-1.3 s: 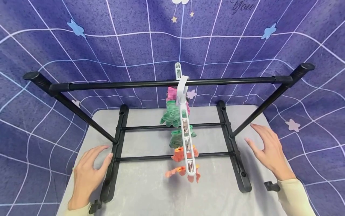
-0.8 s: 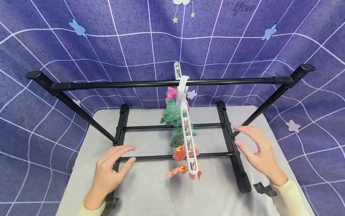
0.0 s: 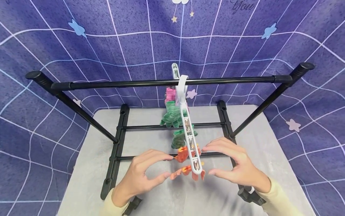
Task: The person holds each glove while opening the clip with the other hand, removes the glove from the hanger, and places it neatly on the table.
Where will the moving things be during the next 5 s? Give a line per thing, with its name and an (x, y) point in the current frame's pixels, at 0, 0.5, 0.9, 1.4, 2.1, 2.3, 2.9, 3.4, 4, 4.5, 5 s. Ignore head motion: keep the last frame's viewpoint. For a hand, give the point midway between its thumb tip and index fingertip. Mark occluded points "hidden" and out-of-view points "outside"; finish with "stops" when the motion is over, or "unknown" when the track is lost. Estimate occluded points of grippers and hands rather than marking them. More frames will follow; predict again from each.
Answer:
orange knit glove: (186, 171) (186, 171) (179, 173) (181, 176) (184, 177) (184, 177) (185, 177) (184, 177) (182, 178) (178, 178) (174, 178)
left hand: (168, 165) (181, 170) (179, 170) (176, 171) (176, 170) (177, 169) (178, 170) (178, 169) (176, 170) (172, 172) (167, 172)
right hand: (202, 161) (193, 163) (188, 167) (182, 168) (182, 170) (183, 170) (185, 169) (185, 168) (186, 168) (186, 169) (185, 171)

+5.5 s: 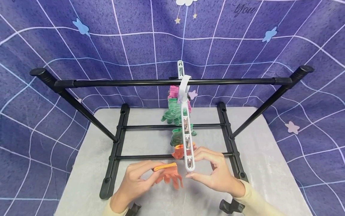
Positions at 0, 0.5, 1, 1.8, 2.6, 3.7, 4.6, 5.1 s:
orange knit glove: (170, 174) (164, 174) (158, 172) (151, 173) (147, 172) (143, 174) (137, 181) (132, 186)
left hand: (162, 168) (158, 167) (149, 165) (140, 166) (137, 165) (132, 166) (127, 168) (126, 170)
right hand: (184, 171) (184, 170) (184, 169) (187, 151) (171, 146) (174, 147) stops

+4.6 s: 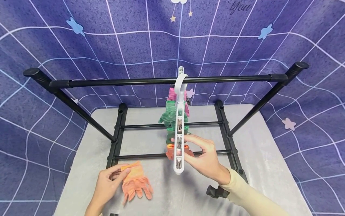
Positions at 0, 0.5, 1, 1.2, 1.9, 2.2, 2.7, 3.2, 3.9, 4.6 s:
orange knit glove: hidden (135, 183) (128, 186) (127, 186) (126, 184) (127, 183) (127, 182) (126, 186) (127, 188) (125, 189)

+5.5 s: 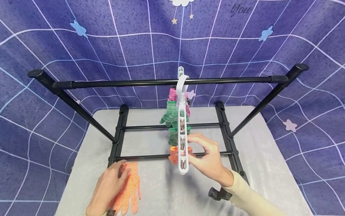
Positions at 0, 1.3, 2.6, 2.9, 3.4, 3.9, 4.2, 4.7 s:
left hand: (124, 165) (144, 158) (162, 152) (166, 151) (170, 149) stops

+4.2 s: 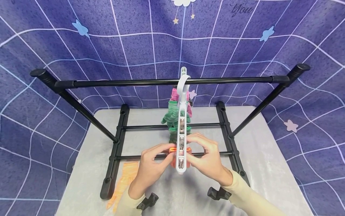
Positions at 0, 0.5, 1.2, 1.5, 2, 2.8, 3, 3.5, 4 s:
orange knit glove: (175, 156) (176, 157) (176, 159) (176, 159) (176, 160) (177, 162) (176, 163) (172, 165) (169, 168)
left hand: (171, 150) (171, 150) (172, 150) (171, 151) (172, 151) (173, 151) (173, 151) (166, 155) (161, 157)

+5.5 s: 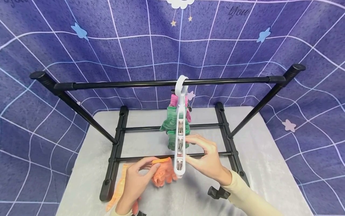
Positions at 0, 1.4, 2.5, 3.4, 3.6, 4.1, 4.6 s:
orange knit glove: (164, 172) (157, 177) (151, 186) (147, 191) (147, 190) (147, 188) (146, 185)
left hand: (155, 161) (147, 167) (144, 172) (141, 171) (141, 170) (140, 166) (140, 164)
right hand: (178, 147) (185, 131) (179, 129) stops

